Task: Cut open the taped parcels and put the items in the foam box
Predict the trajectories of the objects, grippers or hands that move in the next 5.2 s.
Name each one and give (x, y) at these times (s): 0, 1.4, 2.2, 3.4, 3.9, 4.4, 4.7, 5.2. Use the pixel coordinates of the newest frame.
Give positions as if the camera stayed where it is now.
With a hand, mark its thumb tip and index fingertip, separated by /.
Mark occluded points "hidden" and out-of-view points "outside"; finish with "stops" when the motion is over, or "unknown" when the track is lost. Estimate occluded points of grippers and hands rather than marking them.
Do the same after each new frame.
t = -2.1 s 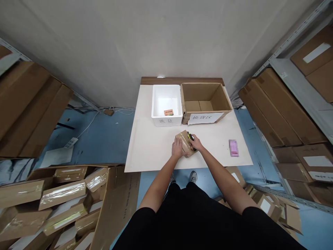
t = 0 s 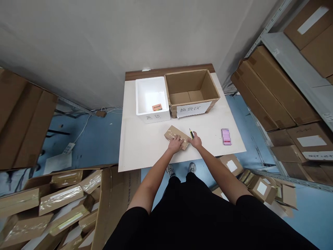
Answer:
small cardboard parcel box: (177, 138) (173, 141) (173, 140) (174, 141) (184, 140) (173, 139) stops
yellow and black utility knife: (192, 134) (194, 141) (189, 145) (190, 136) (197, 142) (185, 131) (193, 141) (191, 139)
left hand: (183, 147)/(184, 140) (179, 149)/(179, 140) (179, 143)/(176, 133) (173, 143)/(171, 136) (183, 148)/(188, 141) (179, 147)/(178, 139) (180, 149)/(178, 140) (180, 150)/(177, 139)
right hand: (187, 141)/(192, 133) (190, 142)/(195, 145) (191, 145)/(190, 148) (183, 136)/(189, 136) (191, 143)/(197, 142) (181, 135)/(185, 132) (188, 138)/(189, 140) (188, 141)/(192, 143)

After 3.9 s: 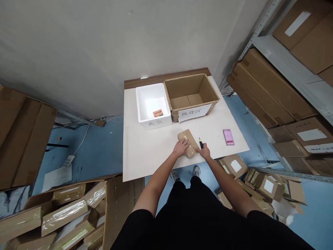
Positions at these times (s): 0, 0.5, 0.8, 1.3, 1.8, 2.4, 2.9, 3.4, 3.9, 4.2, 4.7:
small cardboard parcel box: (188, 143) (177, 143) (178, 145) (177, 145) (177, 145) (177, 145) (177, 144) (177, 145) (177, 146) (178, 146) (180, 148)
yellow and black utility knife: (201, 144) (188, 134) (197, 143) (195, 142) (197, 143) (197, 143) (193, 148) (199, 146) (200, 147) (200, 141) (203, 147)
left hand: (188, 151)/(192, 144) (184, 151)/(182, 142) (185, 152)/(182, 143) (185, 153)/(181, 142) (185, 153)/(180, 141) (185, 149)/(182, 143) (182, 144)/(180, 137) (182, 144)/(180, 137) (181, 143)/(179, 138) (181, 144)/(179, 138) (179, 149)/(174, 144)
right hand: (195, 146)/(201, 144) (184, 138)/(188, 135) (193, 141)/(193, 143) (192, 144)/(196, 145) (194, 144)/(198, 146) (196, 143)/(198, 147) (193, 150)/(193, 147) (199, 148)/(200, 146) (201, 142)/(199, 143) (198, 141)/(198, 139) (185, 135)/(189, 132)

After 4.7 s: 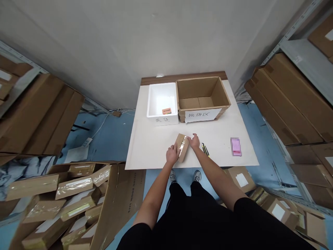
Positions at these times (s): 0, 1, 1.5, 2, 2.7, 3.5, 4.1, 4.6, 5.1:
small cardboard parcel box: (181, 148) (176, 148) (181, 148) (179, 150) (180, 148) (157, 146) (151, 145) (147, 146) (145, 146)
clear bubble wrap: hidden (180, 149) (180, 149) (180, 149) (180, 149) (161, 149) (156, 153) (161, 149) (179, 145)
orange printed booklet: hidden hidden hidden hidden hidden hidden hidden (158, 150) (179, 145)
left hand: (179, 149)/(176, 143) (170, 146)/(173, 147) (174, 150)/(176, 144) (177, 164)/(176, 152) (178, 164)/(178, 163) (155, 161)/(157, 159) (151, 161)/(153, 160) (146, 161)/(146, 160) (161, 159)/(163, 153)
right hand: (188, 136)/(193, 134) (181, 147)/(186, 145) (191, 147)/(190, 147) (189, 147)/(190, 147) (184, 148)/(178, 137) (158, 153)/(156, 144) (154, 150)/(153, 145) (164, 145)/(164, 143) (183, 145)/(183, 137)

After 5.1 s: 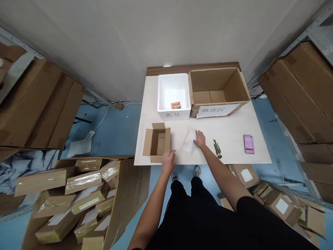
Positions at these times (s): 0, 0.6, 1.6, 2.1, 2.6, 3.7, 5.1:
clear bubble wrap: (189, 141) (193, 138) (186, 140) (186, 139) (188, 143) (196, 140) (197, 147)
orange printed booklet: (189, 141) (193, 137) (186, 138) (187, 138) (195, 142) (202, 136) (189, 143)
left hand: (173, 155)/(175, 150) (189, 140)/(190, 142) (184, 144)/(184, 141) (183, 150)/(183, 144) (177, 155)/(176, 145) (184, 155)/(187, 146) (188, 147)/(188, 145)
right hand: (194, 141)/(194, 133) (198, 145)/(198, 142) (192, 148)/(190, 143) (184, 145)/(188, 137) (197, 143)/(200, 138) (200, 143)/(201, 140) (194, 155)/(190, 145)

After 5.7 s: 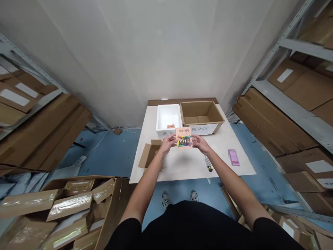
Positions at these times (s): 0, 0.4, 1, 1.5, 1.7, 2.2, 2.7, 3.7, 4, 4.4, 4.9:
clear bubble wrap: (191, 160) (191, 160) (191, 160) (191, 160) (191, 160) (191, 160) (191, 160) (191, 160) (190, 161) (190, 156) (164, 149)
orange printed booklet: (184, 137) (184, 127) (182, 119) (184, 122) (185, 121) (187, 122) (176, 123) (170, 125) stops
left hand: (178, 140)/(177, 135) (178, 133)/(175, 126) (180, 127)/(180, 119) (177, 129)/(175, 120) (189, 130)/(186, 121) (188, 128)/(185, 120) (170, 121)/(169, 118) (180, 146)/(179, 144) (180, 165)/(175, 160) (184, 163)/(185, 161) (152, 162)/(153, 156)
right hand: (191, 143)/(190, 136) (192, 137)/(191, 127) (189, 132)/(189, 119) (193, 133)/(191, 122) (191, 133)/(189, 121) (203, 129)/(200, 121) (180, 121)/(180, 118) (196, 145)/(196, 144) (200, 161)/(200, 158) (194, 162)/(193, 162) (166, 146)/(167, 145)

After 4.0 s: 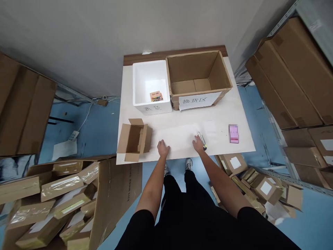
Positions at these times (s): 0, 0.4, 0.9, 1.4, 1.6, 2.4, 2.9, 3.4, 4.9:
small cardboard parcel box: (135, 140) (135, 140) (132, 144) (143, 141) (144, 141) (215, 134) outside outside hidden
clear bubble wrap: (181, 141) (180, 137) (144, 135) (140, 138) (139, 139) (211, 136) outside hidden hidden
left hand: (169, 146)/(164, 139) (173, 144)/(174, 142) (128, 151)/(130, 144) (135, 158)/(135, 146) (139, 158)/(139, 149) (200, 152)/(202, 151) (310, 219)/(311, 220) outside (161, 144)/(159, 131)
right hand: (192, 140)/(193, 136) (184, 143)/(184, 142) (143, 132)/(146, 128) unknown

